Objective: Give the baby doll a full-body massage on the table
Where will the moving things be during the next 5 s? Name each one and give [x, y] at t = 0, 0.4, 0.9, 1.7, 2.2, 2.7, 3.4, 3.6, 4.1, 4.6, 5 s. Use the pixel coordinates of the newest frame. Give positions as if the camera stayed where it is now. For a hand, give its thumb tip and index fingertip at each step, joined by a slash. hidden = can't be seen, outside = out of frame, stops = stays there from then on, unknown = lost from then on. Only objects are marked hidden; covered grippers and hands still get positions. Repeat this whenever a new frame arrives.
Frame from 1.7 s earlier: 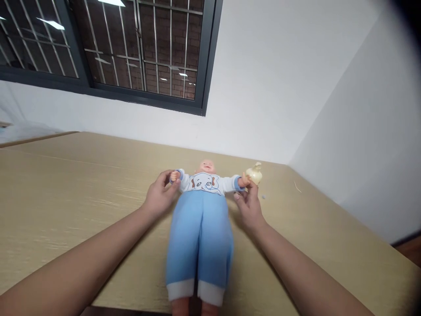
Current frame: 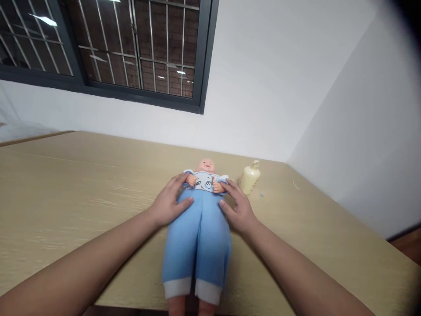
left hand: [192, 198]/[190, 175] [197, 206]/[196, 179] [172, 178]/[166, 171] [197, 204]/[195, 178] [186, 189]/[183, 170] unknown
right hand: [220, 202]/[221, 184] [213, 207]/[214, 186] unknown

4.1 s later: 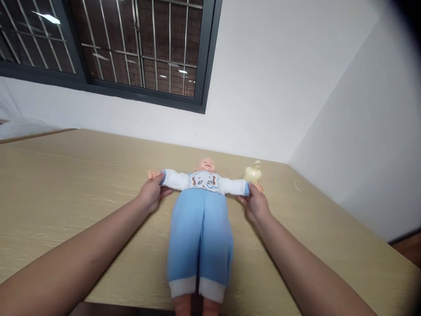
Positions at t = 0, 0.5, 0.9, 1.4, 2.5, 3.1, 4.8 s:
baby doll in blue overalls: [203, 205] [205, 205] [207, 206] [215, 205] [215, 206] [212, 206] [210, 205]
left hand: [165, 174]/[166, 174] [163, 180]/[162, 175] [181, 223]/[202, 196] [193, 223]/[206, 198] [197, 219]/[210, 201] [197, 223]/[209, 197] [195, 218]/[203, 192]

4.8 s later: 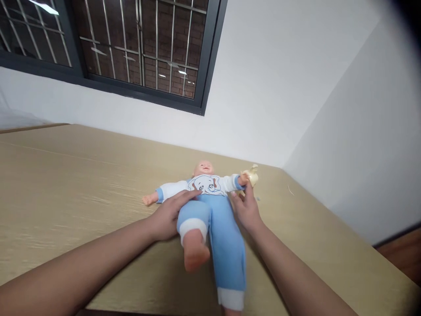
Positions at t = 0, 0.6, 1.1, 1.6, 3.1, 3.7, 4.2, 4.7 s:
left hand: [194, 221]/[204, 194] [197, 219]/[205, 208] [191, 234]/[208, 209] [191, 224]/[205, 202] [192, 215]/[203, 194] [198, 216]/[207, 203] [193, 229]/[207, 196] [197, 220]/[206, 198]
right hand: [229, 196]/[242, 176] [217, 207]/[218, 186] unknown

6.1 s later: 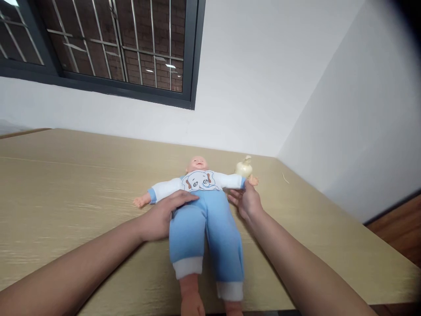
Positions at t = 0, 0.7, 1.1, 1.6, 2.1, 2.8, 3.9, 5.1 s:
baby doll in blue overalls: [203, 205] [202, 205] [204, 205] [203, 206] [201, 206] [190, 208] stops
left hand: [187, 223]/[200, 199] [190, 213]/[198, 199] [187, 228]/[201, 208] [182, 231]/[200, 212] [180, 198]/[185, 195] [179, 195]/[167, 180] [188, 211]/[191, 184] [186, 208]/[186, 184]
right hand: [245, 179]/[239, 179] [211, 202]/[214, 179] unknown

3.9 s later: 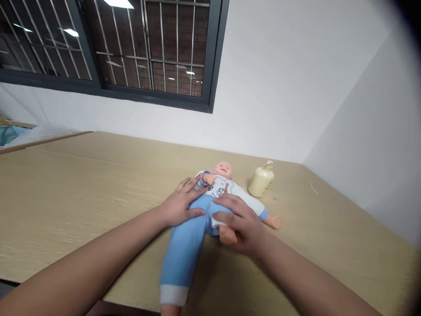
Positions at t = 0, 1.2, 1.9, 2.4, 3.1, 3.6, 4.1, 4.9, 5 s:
left hand: [205, 213]/[209, 186] [203, 210]/[204, 185] [203, 207]/[184, 178] [204, 209]/[200, 179] [203, 206]/[192, 183] [204, 208]/[194, 183] [204, 210]/[202, 186] [203, 208]/[184, 179] [202, 209]/[185, 177]
right hand: [218, 232]/[212, 221] [210, 246]/[206, 230] [189, 297]/[188, 296] [209, 253]/[205, 238] [200, 288]/[193, 277] [201, 291]/[195, 271] [209, 233]/[204, 219] [193, 293]/[188, 288] [206, 282]/[194, 267]

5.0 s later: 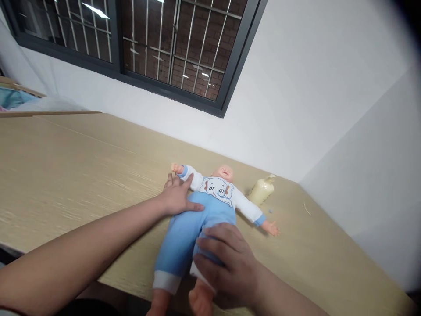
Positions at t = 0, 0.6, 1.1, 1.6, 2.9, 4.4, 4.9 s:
baby doll in blue overalls: [207, 212] [210, 212] [208, 210] [210, 211] [209, 211] [174, 198] [200, 213]
left hand: [203, 209]/[190, 175] [205, 212]/[214, 190] [203, 206]/[188, 173] [205, 209]/[207, 182] [204, 203]/[201, 187] unknown
right hand: [205, 279]/[195, 263] [210, 236]/[209, 221] [188, 292]/[186, 283] [204, 263]/[203, 250] [214, 262]/[215, 254] [227, 223]/[207, 210] [233, 220]/[224, 199]

